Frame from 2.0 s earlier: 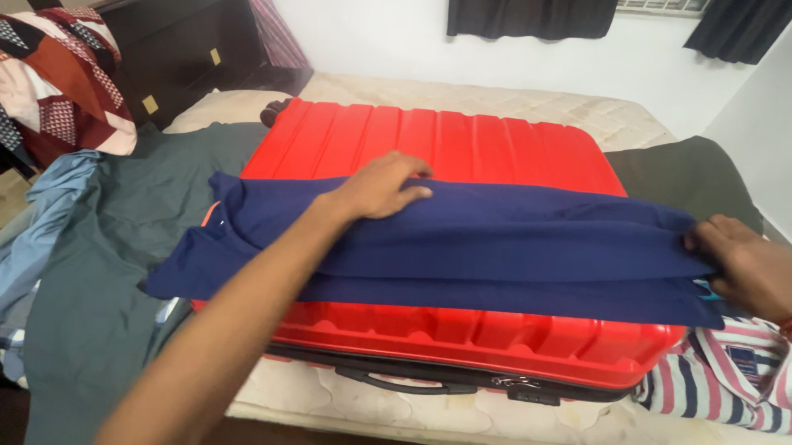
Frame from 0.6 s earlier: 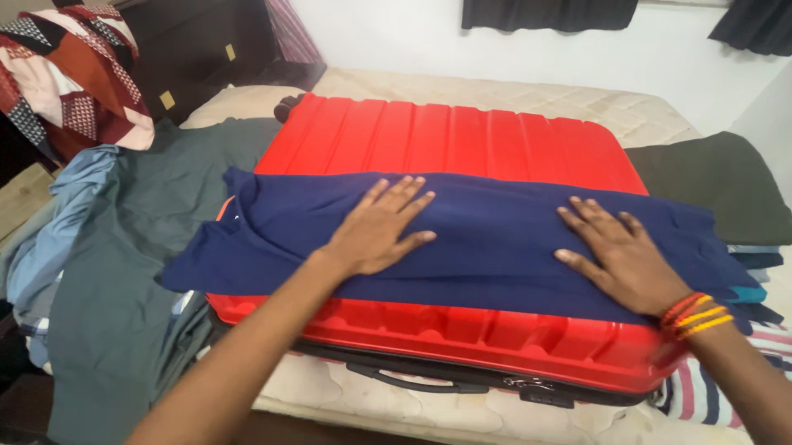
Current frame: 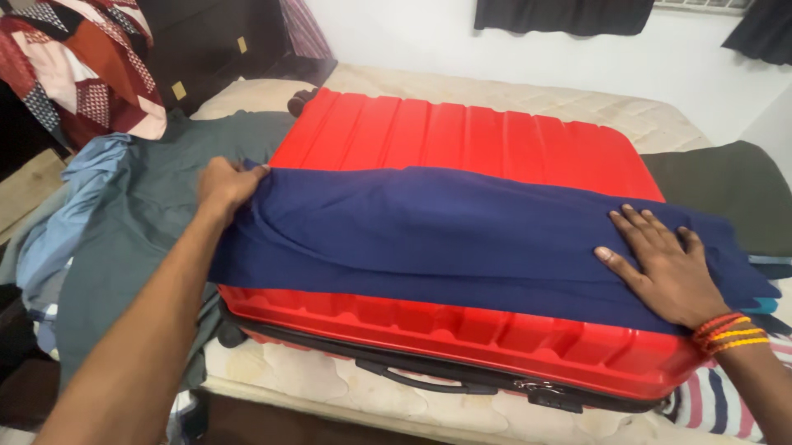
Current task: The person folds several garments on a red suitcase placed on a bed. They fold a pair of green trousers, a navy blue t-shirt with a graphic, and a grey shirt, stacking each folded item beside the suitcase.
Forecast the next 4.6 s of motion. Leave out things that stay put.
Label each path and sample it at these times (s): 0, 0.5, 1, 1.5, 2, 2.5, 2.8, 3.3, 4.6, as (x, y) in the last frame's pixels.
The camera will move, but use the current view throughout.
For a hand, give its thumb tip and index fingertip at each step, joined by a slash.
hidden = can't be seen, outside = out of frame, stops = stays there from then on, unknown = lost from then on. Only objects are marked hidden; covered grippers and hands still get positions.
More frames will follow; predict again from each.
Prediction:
navy blue t-shirt: (464, 237) (460, 240) (464, 241) (455, 239) (459, 237) (452, 204) (452, 202) (468, 207) (455, 213)
left hand: (267, 169)/(244, 184) (223, 146)/(217, 152) (331, 200)/(325, 175) (312, 270)/(318, 219) (282, 263)/(318, 219) (224, 217)/(265, 185) (203, 232)/(246, 192) (424, 242)/(434, 201) (683, 226)/(649, 222)
right hand: (605, 259)/(619, 214) (603, 260)/(619, 216) (607, 262)/(622, 217) (607, 262)/(624, 217) (574, 275)/(572, 225) (510, 233)/(518, 187) (562, 252)/(582, 199) (642, 300)/(659, 239) (685, 241)/(624, 216)

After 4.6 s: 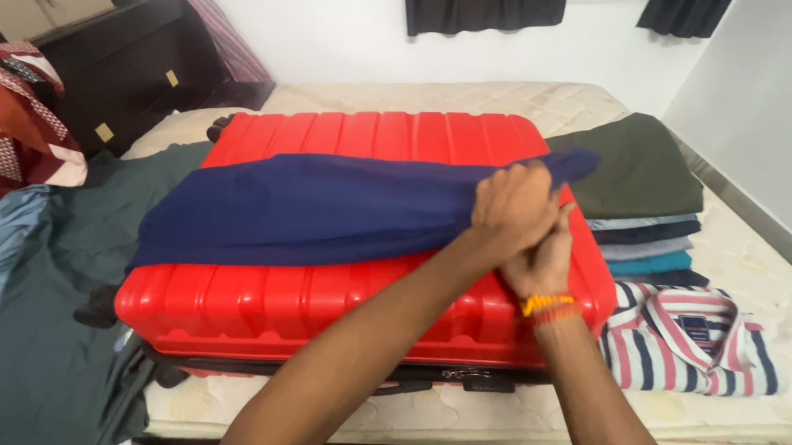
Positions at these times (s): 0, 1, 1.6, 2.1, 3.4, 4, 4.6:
navy blue t-shirt: (365, 208) (417, 214) (358, 204) (340, 207) (337, 211) (386, 216) (338, 231)
left hand: (560, 192)/(536, 193) (649, 152)/(587, 145) (428, 121)/(462, 130) (425, 146)/(407, 146) (448, 200)/(433, 162) (500, 158)/(488, 144) (338, 111)/(357, 129)
right hand: (574, 206)/(523, 190) (661, 179)/(603, 151) (446, 143)/(469, 128) (422, 185)/(444, 152) (486, 212)/(487, 219) (540, 157)/(535, 162) (316, 172)/(332, 141)

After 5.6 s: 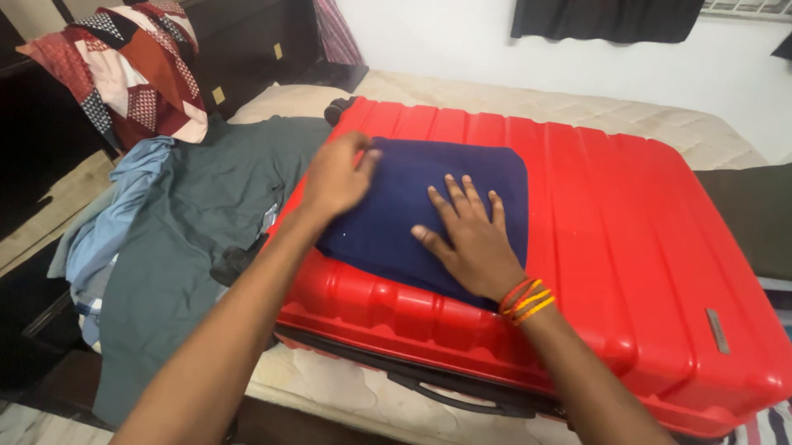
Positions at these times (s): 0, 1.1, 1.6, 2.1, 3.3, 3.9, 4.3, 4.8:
navy blue t-shirt: (415, 208) (441, 227) (462, 222) (485, 201) outside outside outside outside
left hand: (379, 160)/(373, 151) (439, 207)/(426, 169) (460, 220)/(441, 172) (498, 257)/(495, 196) (709, 264)/(667, 226) (733, 300)/(711, 260) (731, 301)/(708, 275) (732, 300)/(712, 277)
right hand: (420, 231)/(434, 191) (485, 235)/(537, 210) (521, 228)/(510, 223) (583, 226)/(555, 222) outside outside outside outside

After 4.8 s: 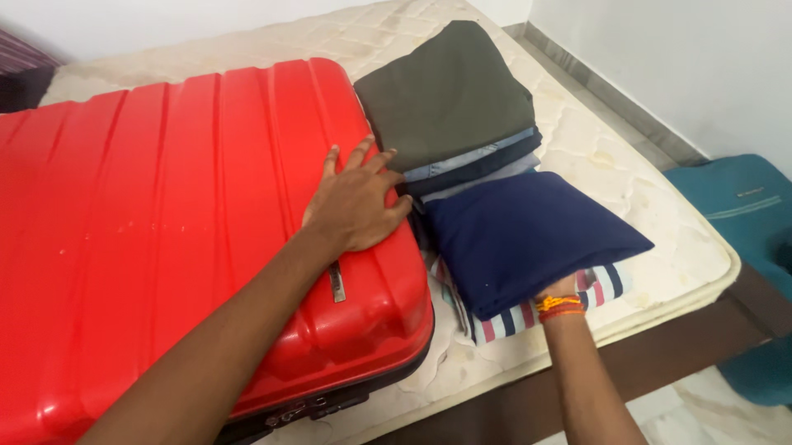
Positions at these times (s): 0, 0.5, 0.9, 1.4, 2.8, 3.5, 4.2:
navy blue t-shirt: (526, 237) (525, 259) stops
left hand: (409, 205)/(400, 183) (412, 202)/(403, 182) (411, 203)/(399, 184) (412, 201)/(397, 167) outside outside outside
right hand: (565, 217)/(535, 203) (586, 214)/(633, 201) (460, 239)/(484, 199) (450, 232)/(467, 201) outside outside outside

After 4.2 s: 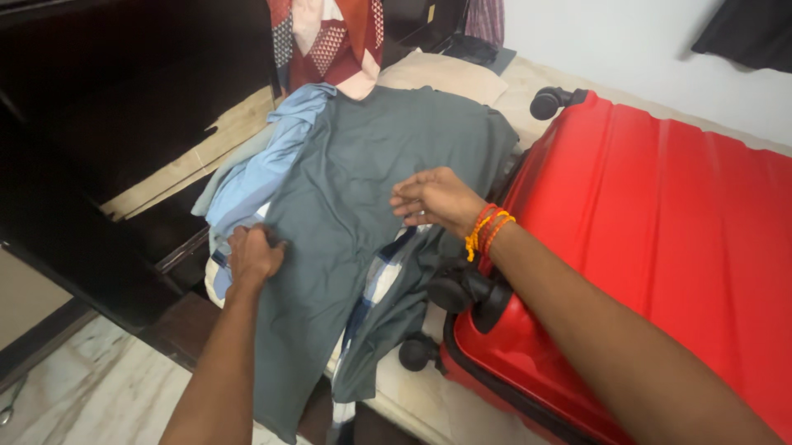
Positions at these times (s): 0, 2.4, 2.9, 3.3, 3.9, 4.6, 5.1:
grey-green garment: (353, 210) outside outside outside outside outside outside
left hand: (286, 246)/(268, 234) outside outside (736, 242)/(724, 215) outside outside outside

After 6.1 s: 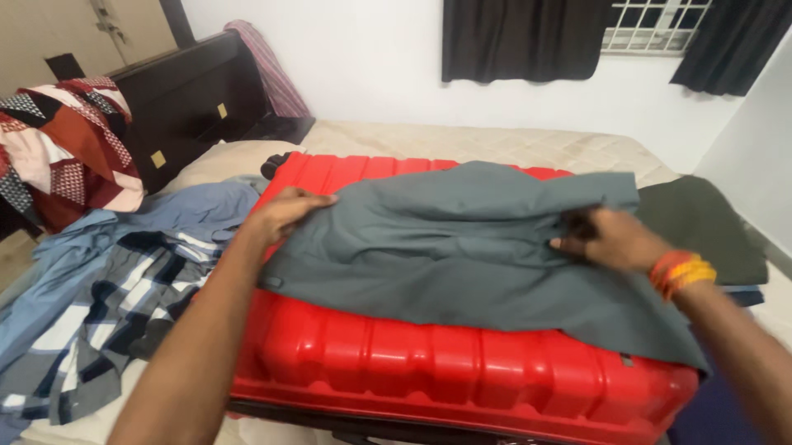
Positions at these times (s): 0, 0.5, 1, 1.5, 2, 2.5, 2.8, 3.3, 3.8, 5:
grey-green garment: (464, 247) (469, 251) (470, 245) (502, 245) (500, 244) (535, 221) (562, 171) (497, 172) (489, 176) (474, 265)
left hand: (332, 201)/(323, 212) (340, 215)/(339, 217) (353, 198)/(365, 185) (390, 182)/(399, 164) (394, 191)/(400, 153) (402, 137)/(393, 123) (420, 35)/(402, 26) outside (371, 2)/outside (474, 205)/(484, 160)
right hand: (554, 245)/(563, 224) (546, 192)/(566, 200) (554, 196)/(553, 181) (629, 173)/(623, 165) (637, 203)/(625, 182) (670, 151)/(680, 148) (734, 87)/(757, 96) (616, 202)/(659, 201) (610, 220)/(638, 185) (543, 230)/(552, 226)

